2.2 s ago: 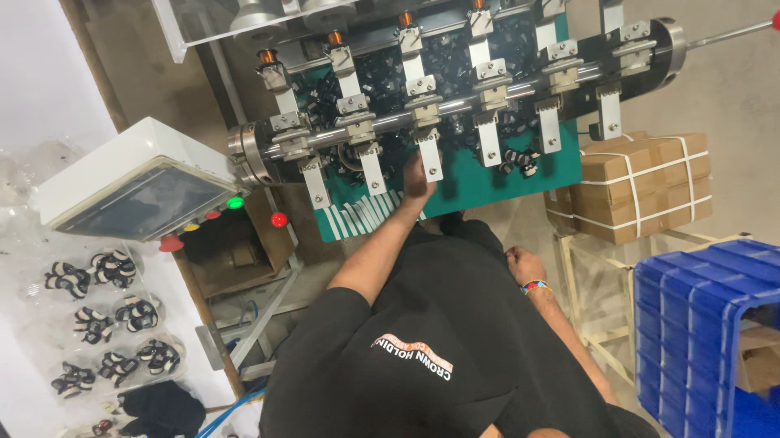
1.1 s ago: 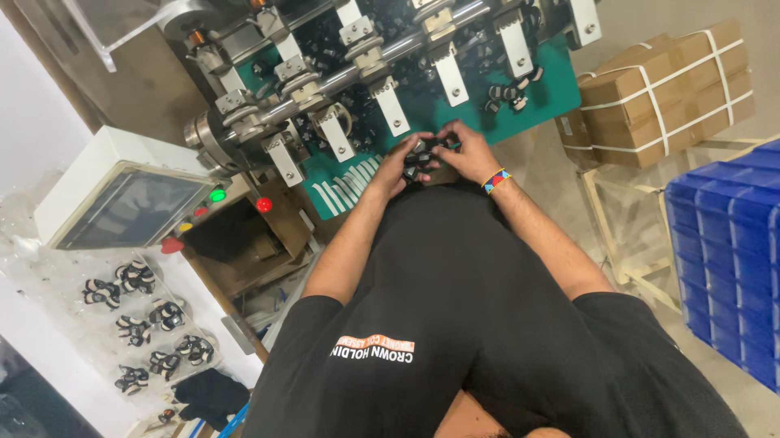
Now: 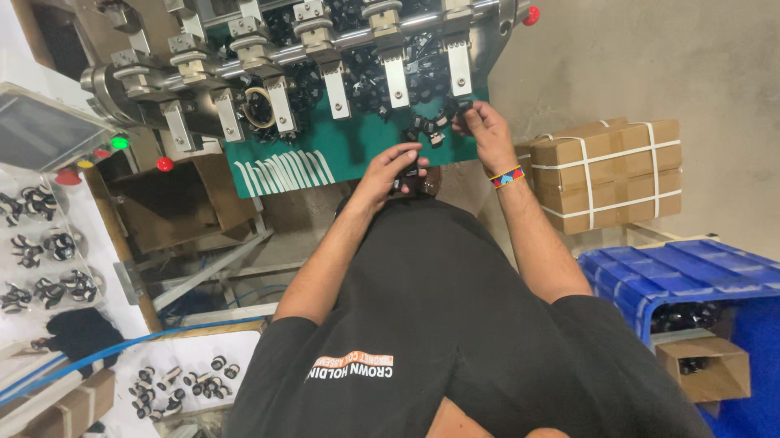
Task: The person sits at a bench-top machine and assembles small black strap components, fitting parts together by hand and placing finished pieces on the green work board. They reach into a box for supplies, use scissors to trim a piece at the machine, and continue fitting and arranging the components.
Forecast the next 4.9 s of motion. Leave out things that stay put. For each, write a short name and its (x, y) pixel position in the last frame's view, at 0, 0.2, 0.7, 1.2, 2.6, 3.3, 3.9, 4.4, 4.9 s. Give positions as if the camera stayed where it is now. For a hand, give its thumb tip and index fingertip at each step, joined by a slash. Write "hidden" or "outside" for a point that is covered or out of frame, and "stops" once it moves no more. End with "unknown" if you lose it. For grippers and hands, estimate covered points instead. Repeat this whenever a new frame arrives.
handful of black plastic bobbins: (405, 176) (399, 182) (406, 175) (370, 181) (361, 165) (334, 190) (319, 190) (301, 204) (297, 196)
black plastic bobbin: hidden hidden hidden hidden (360, 145) (337, 130) stops
black plastic bobbin: hidden hidden hidden hidden hidden hidden (299, 163) (287, 143) (278, 142)
left hand: (412, 152)/(421, 144) (398, 159)/(406, 148) (406, 151)/(412, 132) (375, 151)/(389, 159) (378, 157)/(373, 136) (337, 168)/(337, 148) (318, 170)/(310, 142) (303, 177)/(304, 168) (289, 159)/(311, 148)
right hand: (468, 108)/(457, 106) (465, 104)/(455, 104) (418, 157)/(413, 144) (384, 169)/(386, 149) (384, 154)/(381, 145) (376, 127)/(375, 132) (348, 162)/(348, 157) (342, 137)/(344, 134) (312, 177)/(311, 166)

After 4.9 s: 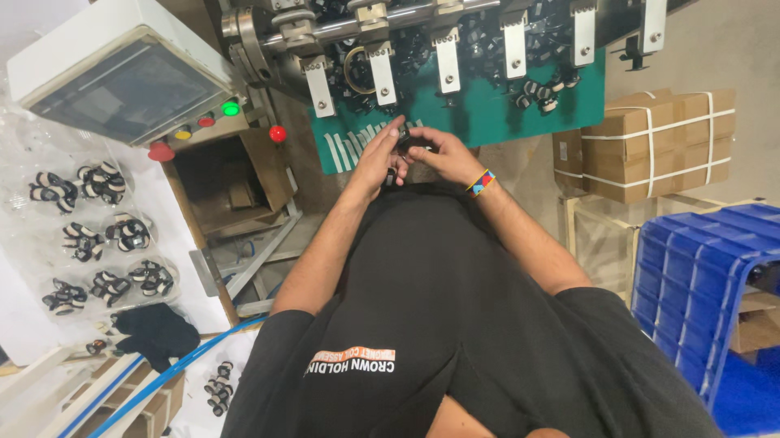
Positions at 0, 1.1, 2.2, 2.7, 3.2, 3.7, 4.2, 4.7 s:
bunch of taped black coils: (541, 94) (541, 94) (545, 91) (518, 88) (509, 94) (508, 92) (445, 130) (286, 250)
handful of black plastic bobbins: (395, 168) (356, 147) hidden hidden hidden hidden hidden hidden
left hand: (395, 126)/(406, 114) (344, 135)/(361, 141) (329, 187)/(327, 204) (354, 196)/(354, 217) (370, 240)/(363, 261) (371, 238)/(366, 253) (375, 247)/(374, 255) (361, 277)/(363, 270)
right hand: (414, 146)/(406, 134) (359, 151)/(355, 136) (522, 71)/(566, 58) (489, 91)/(500, 70) (494, 122)/(495, 87) (495, 101)/(494, 83) (429, 135)/(426, 124) (289, 259)/(281, 251)

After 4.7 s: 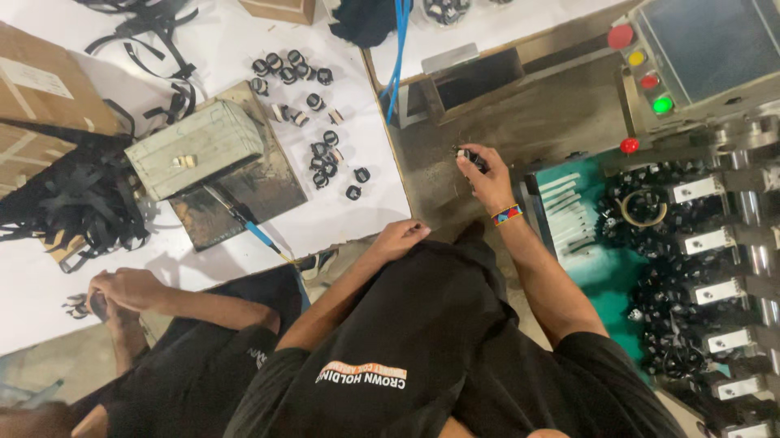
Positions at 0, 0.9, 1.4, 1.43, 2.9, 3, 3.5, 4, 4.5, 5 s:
black cloth: (363, 18) (363, 18) (379, 21) (387, 25) (501, 110) (502, 112) (442, 135) (462, 154) (416, 27) (403, 30)
bunch of taped black coils: (473, 158) outside outside stops
left hand: (430, 230)/(427, 228) (402, 189)/(408, 190) (417, 151)/(417, 139) (415, 149)/(414, 135) (498, 154)/(507, 116) (489, 161)/(504, 140) (450, 136)/(431, 91) (472, 137)/(468, 124) (436, 31)/outside (445, 93)/(446, 53)
right hand: (461, 160)/(464, 150) outside (394, 27)/(402, 15) (405, 37)/(415, 31) (495, 104)/(483, 78) (507, 106)/(489, 83) (463, 114)/(444, 102) (473, 141)/(459, 140) (507, 264)/(512, 244) (535, 287)/(545, 275)

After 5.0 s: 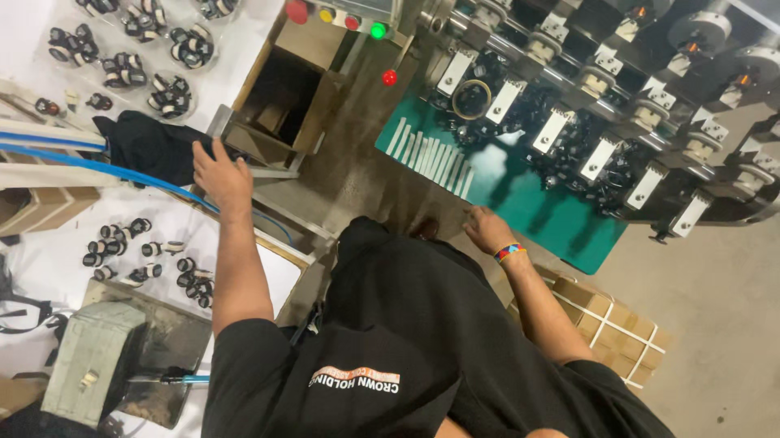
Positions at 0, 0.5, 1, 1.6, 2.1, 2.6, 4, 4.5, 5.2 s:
roll of masking tape: (472, 99) (472, 99) (477, 106) (393, 149) (405, 187) (402, 201) (495, 243) (517, 263) (526, 254)
black cloth: (152, 148) (138, 144) (124, 138) stops
strip of masking tape: hidden hidden hidden hidden hidden hidden (493, 225) (524, 239) (530, 231)
left hand: (245, 154)/(211, 128) (210, 133)/(166, 119) (180, 134)/(161, 129) (405, 164)/(387, 123) (414, 195)/(389, 172) (414, 209)/(398, 203) (504, 216)/(497, 206) (537, 219)/(541, 211) (538, 216)/(544, 208)
right hand: (463, 225)/(464, 209) (463, 157)/(468, 134) (474, 116)/(475, 114) (402, 160)/(408, 154) (415, 191)/(415, 180) (412, 199)/(413, 192) (494, 230)/(480, 236) (525, 245)/(506, 249) (534, 233)/(514, 240)

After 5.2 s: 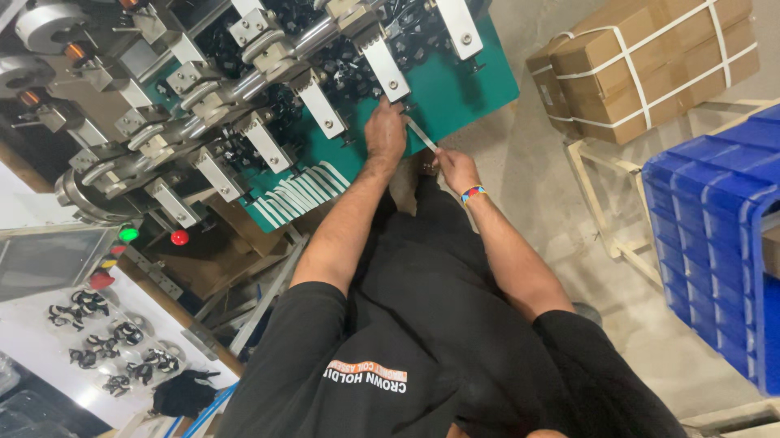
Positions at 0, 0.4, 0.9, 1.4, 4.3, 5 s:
roll of masking tape: (439, 158) (436, 178) (429, 164) (417, 187) (443, 74) (443, 74)
rotating steel bar with six spindle arms: (244, 90) (244, 90) (244, 90) (244, 90) hidden (243, 72)
short lever with red knob: (179, 237) (179, 237) (179, 237) (179, 237) (169, 220) (172, 232)
left hand: (413, 108)/(407, 96) (424, 159)/(405, 130) (408, 113)/(394, 104) (422, 173)/(405, 167) (161, 197)/(197, 187) (170, 229)/(202, 198)
right hand: (424, 132)/(423, 152) (410, 178)/(415, 165) (414, 138)/(408, 157) (390, 185)/(393, 175) unknown

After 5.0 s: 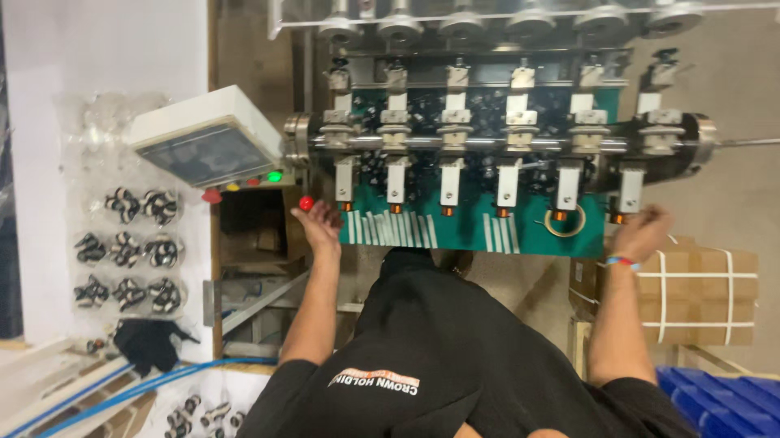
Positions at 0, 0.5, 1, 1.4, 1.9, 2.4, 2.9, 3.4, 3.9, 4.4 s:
roll of masking tape: (564, 219) (552, 243) (528, 288) (532, 285) (513, 277) (511, 279) (512, 284) (519, 281) (525, 277) (503, 267)
left hand: (291, 197)/(322, 191) (506, 257)/(503, 241) (523, 105)/(500, 74) (518, 144)/(515, 141) (553, 161)/(551, 159) (527, 121)/(534, 112) (613, 90)/(589, 94) (583, 114)/(561, 111) unknown
right hand: (641, 196)/(647, 186) (539, 247)/(542, 236) (519, 297)/(521, 283) (524, 294)/(527, 280) (505, 286)/(506, 272) (504, 287)/(505, 272) (504, 290)/(506, 276) (512, 290)/(513, 275) (517, 283)/(518, 269) (498, 276)/(498, 262)

